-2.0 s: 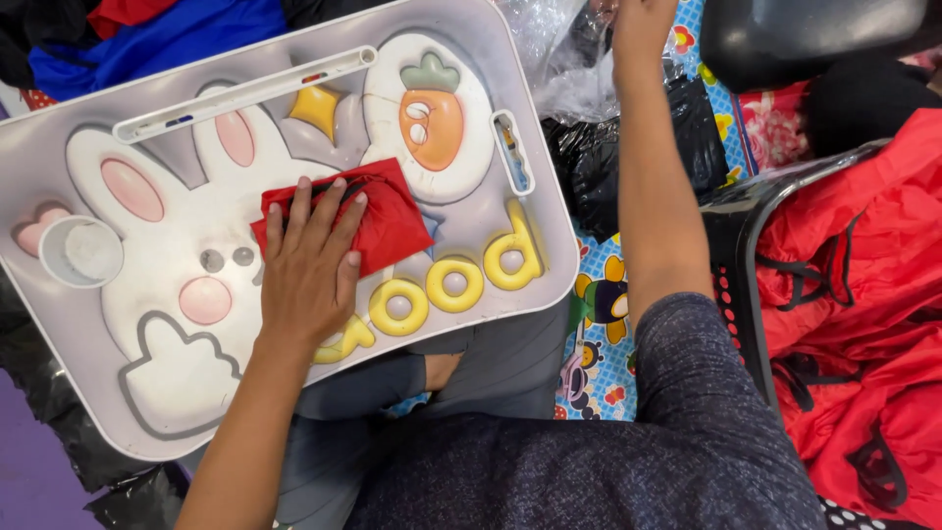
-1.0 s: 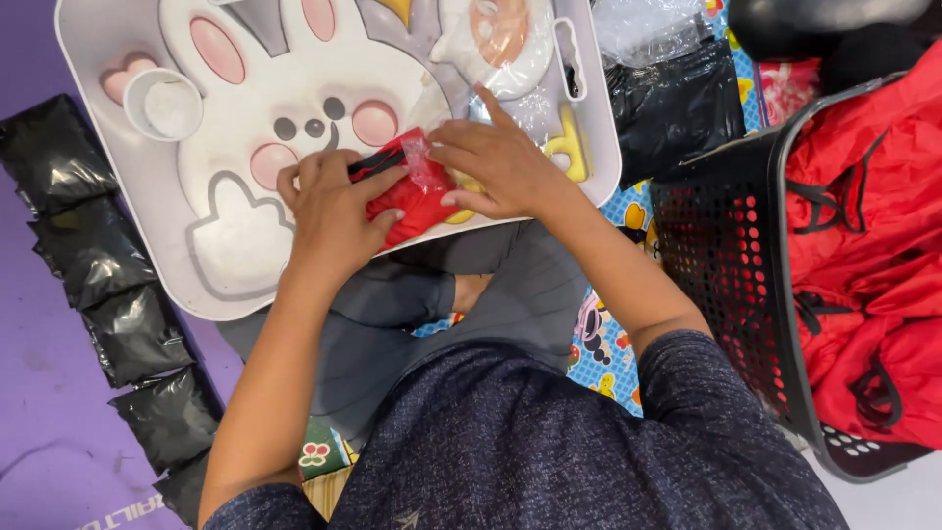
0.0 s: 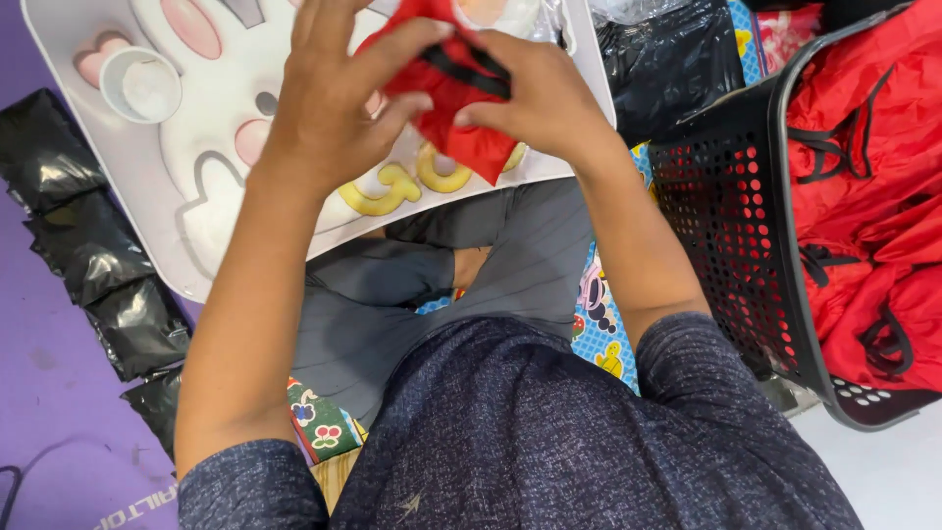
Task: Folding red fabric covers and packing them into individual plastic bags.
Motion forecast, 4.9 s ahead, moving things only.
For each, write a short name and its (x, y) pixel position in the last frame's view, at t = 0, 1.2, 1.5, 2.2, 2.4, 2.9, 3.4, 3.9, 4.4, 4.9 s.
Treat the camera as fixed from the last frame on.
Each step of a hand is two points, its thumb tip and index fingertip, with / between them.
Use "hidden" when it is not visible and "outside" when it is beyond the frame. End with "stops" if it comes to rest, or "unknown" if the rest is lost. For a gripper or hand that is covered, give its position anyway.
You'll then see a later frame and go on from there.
folded red fabric cover with black straps: (446, 85) (479, 88) (491, 80) (476, 199) (476, 172) (473, 141) (454, 113) (441, 112) (430, 116) (420, 113)
clear plastic bag: (478, 52) (354, 95) (363, 96) (357, 90) (372, 94) (350, 116) (331, 117) (318, 125) (305, 131) (296, 132)
left hand: (421, 101)/(438, 28) (283, 135)/(265, 92) (422, 153)/(416, 127) (403, 118)/(403, 108) (423, 137)/(426, 127) (423, 173)/(420, 156) (419, 167)/(416, 158) (406, 180)/(402, 161) (396, 177)/(374, 162) (400, 183)/(375, 166)
right hand: (468, 126)/(469, 41) (477, 111)/(505, 67) (493, 95)/(523, 48) (494, 220)/(494, 173) (491, 193)/(495, 140) (481, 162)/(499, 122) (467, 129)/(491, 75) (452, 128)/(460, 82) (441, 126)/(448, 83) (424, 124)/(418, 99)

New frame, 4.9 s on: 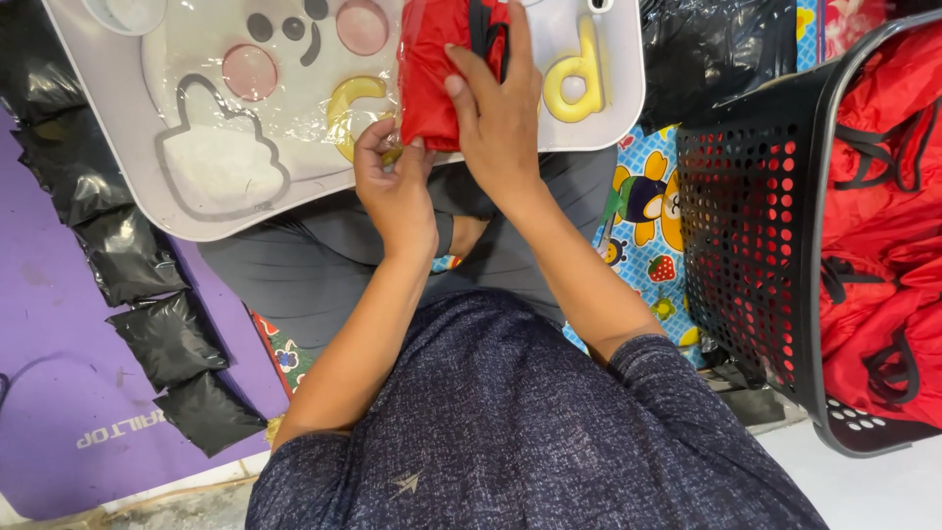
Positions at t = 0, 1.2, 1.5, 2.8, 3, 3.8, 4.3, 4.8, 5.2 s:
folded red fabric cover with black straps: (449, 66) (418, 51) (398, 58) (376, 99) (378, 91) (388, 68) (379, 72) (343, 59) (356, 30)
clear plastic bag: (309, 71) (304, 51) (299, 33) (333, 38) (337, 35) (346, 23) (351, 27) (324, 26) (349, 20)
left hand: (418, 143)/(393, 121) (395, 142)/(373, 95) (343, 116)/(314, 115) (343, 107)/(369, 90) (358, 112)/(385, 95) (405, 94)/(400, 51) (324, 100)/(260, 80) (284, 62)/(291, 35) (329, 75)/(361, 72)
right hand: (451, 80)/(448, 50) (395, 122)/(377, 58) (452, 114)/(407, 52) (415, 120)/(388, 103) (404, 112)/(382, 85) (413, 141)/(401, 104) (392, 149)/(375, 82) (375, 132)/(353, 67) (378, 96)/(341, 36)

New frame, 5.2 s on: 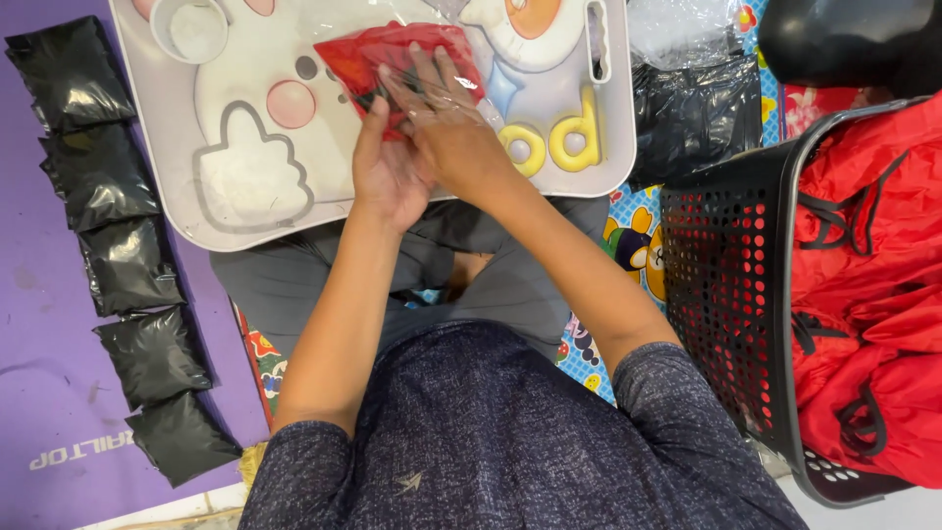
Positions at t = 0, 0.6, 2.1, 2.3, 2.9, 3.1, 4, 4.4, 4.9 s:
folded red fabric cover with black straps: (400, 71) (411, 52) (418, 22) (411, 7) (395, 34) (400, 60) (450, 106) stops
clear plastic bag: (397, 62) (426, 74) (446, 83) (445, 78) (446, 61) (447, 56) (456, 72) stops
left hand: (376, 106)/(403, 106) (426, 126)/(434, 110) (390, 43)/outside (438, 60)/outside (446, 63)/outside (405, 33)/outside (451, 101)/(458, 53) (443, 104)/(449, 46) (444, 107)/(448, 49)
right hand: (411, 129)/(387, 74) (420, 112)/(411, 51) (437, 121)/(424, 65) (443, 118)/(435, 70) (620, 131)/(615, 94) (524, 144)/(536, 95) (454, 155)/(465, 83) (443, 165)/(461, 84) (443, 170)/(461, 90)

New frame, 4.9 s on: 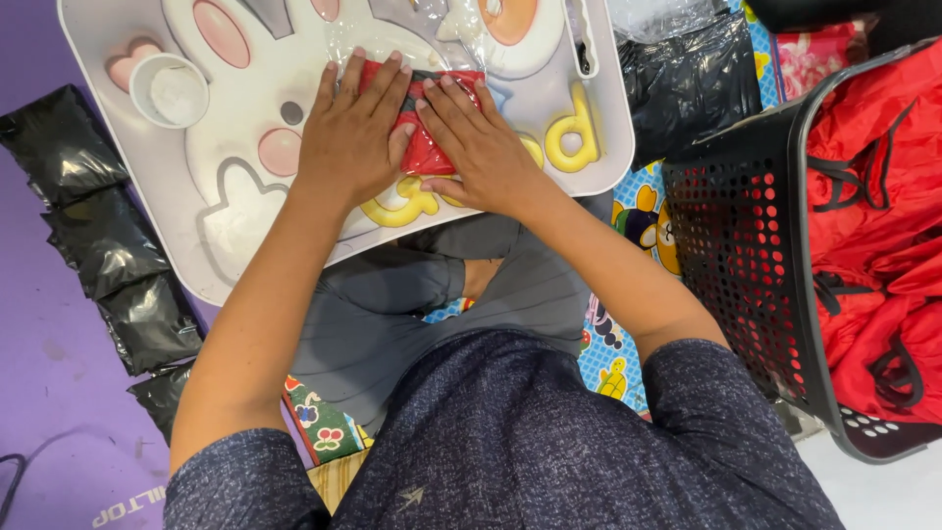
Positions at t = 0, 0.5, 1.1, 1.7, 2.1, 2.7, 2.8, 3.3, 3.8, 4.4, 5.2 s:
folded red fabric cover with black straps: (412, 118) (417, 116) (430, 148) (425, 79) (419, 69) (396, 61) (391, 61) (409, 61) stops
clear plastic bag: (412, 85) (416, 87) (416, 110) (422, 61) (418, 52) (393, 44) (389, 46) (408, 49) stops
left hand: (408, 124)/(402, 67) (414, 125)/(404, 88) (402, 217)/(404, 140) (378, 92)/(363, 64) (373, 45)/(344, 44) (344, 31)/outside (375, 45)/outside (414, 66)/(385, 3) (414, 65)/(385, 5) (416, 63)/(386, 6) (412, 86)/(386, 21)
right hand: (418, 185)/(422, 104) (427, 173)/(425, 106) (466, 192)/(446, 128) (477, 99)/(489, 56) (471, 63)/(499, 14) (425, 74)/(408, 37) (424, 71)/(405, 34) (424, 75)/(410, 10) (421, 73)/(409, 12) (428, 73)/(417, 11) (428, 100)/(422, 41)

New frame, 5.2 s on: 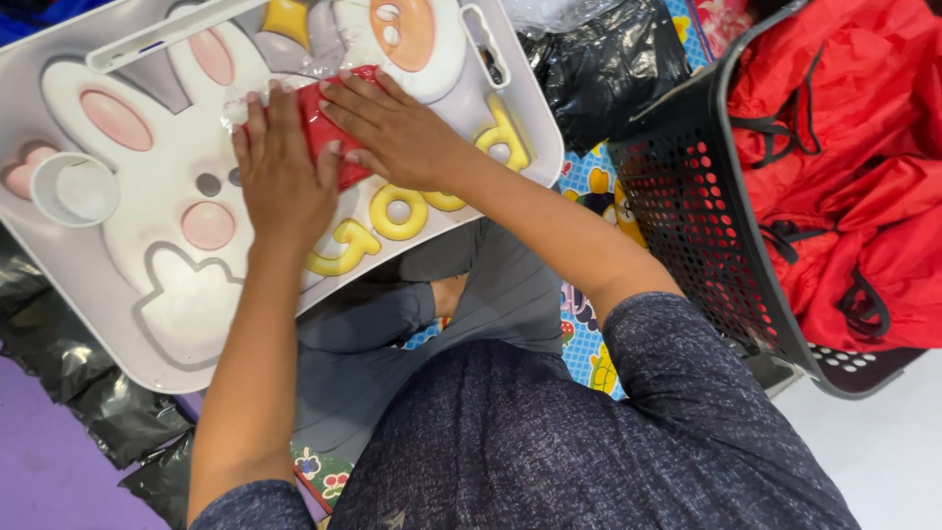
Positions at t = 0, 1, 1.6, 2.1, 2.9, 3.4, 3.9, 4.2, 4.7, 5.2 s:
folded red fabric cover with black straps: (321, 135) (321, 135) (321, 135) (321, 135) (397, 213) (394, 209) (404, 207) (413, 197) (433, 230) (409, 234)
clear plastic bag: (316, 125) (316, 125) (316, 125) (316, 125) (396, 214) (393, 210) (403, 207) (413, 197) (429, 229) (408, 238)
black plastic mailer bag: (603, 71) (603, 71) (603, 64) (602, 85) (289, 131) (279, 133) (299, 138) (293, 134) (292, 135) (302, 136)
left hand: (330, 146)/(289, 93) (360, 146)/(325, 93) (350, 148)/(329, 93) (357, 162)/(332, 120) (368, 237)/(383, 220) (334, 228)/(347, 222) (295, 187)/(269, 152) (278, 183)/(280, 167) (300, 179)/(297, 168) (328, 197)/(322, 186)
right hand: (349, 155)/(329, 103) (581, 106)/(596, 93) (612, 95)/(619, 88) (653, 3)/outside (358, 140)/(345, 127) (412, 197)/(388, 117) (418, 198)/(399, 128) (437, 193)/(424, 144) (460, 235)/(482, 139) (423, 232)/(416, 188)

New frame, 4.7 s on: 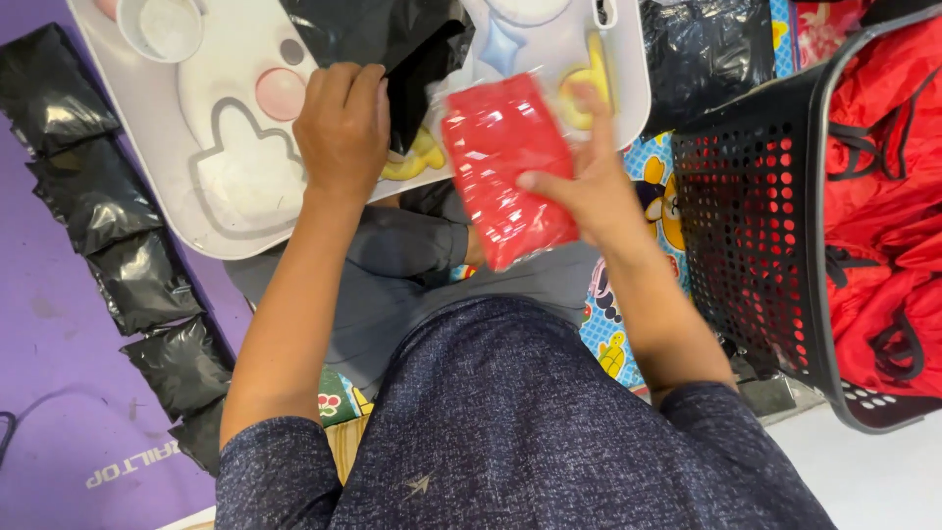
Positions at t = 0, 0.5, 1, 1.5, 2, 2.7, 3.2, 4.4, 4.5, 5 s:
folded red fabric cover with black straps: (508, 169) (480, 167) (464, 122) (461, 119) (449, 116) (453, 107) (447, 97) (441, 77) (437, 77) (428, 66)
clear plastic bag: (505, 166) (480, 170) (464, 125) (461, 122) (450, 118) (454, 109) (447, 98) (443, 78) (439, 78) (430, 67)
black plastic mailer bag: (380, 29) (391, 32) (362, 39) (353, 51) (344, 54) (355, 60) (349, 55) (356, 51) (352, 50) (326, 53)
left hand: (377, 81)/(379, 66) (402, 108)/(401, 93) (388, 137)/(371, 121) (406, 158)/(385, 141) (391, 150)/(384, 126) (401, 153)/(371, 126) (392, 142)/(379, 121) (386, 125)/(378, 106) (389, 126)/(379, 106) (372, 115)/(359, 116)
right hand: (527, 184)/(575, 87) (488, 171)/(492, 123) (475, 124)/(500, 96) (458, 133)/(484, 103) (441, 149)/(466, 99) (416, 155)/(463, 95) (420, 159)/(412, 126) (408, 126)/(401, 95) (409, 126)/(406, 92) (401, 117)/(401, 78)

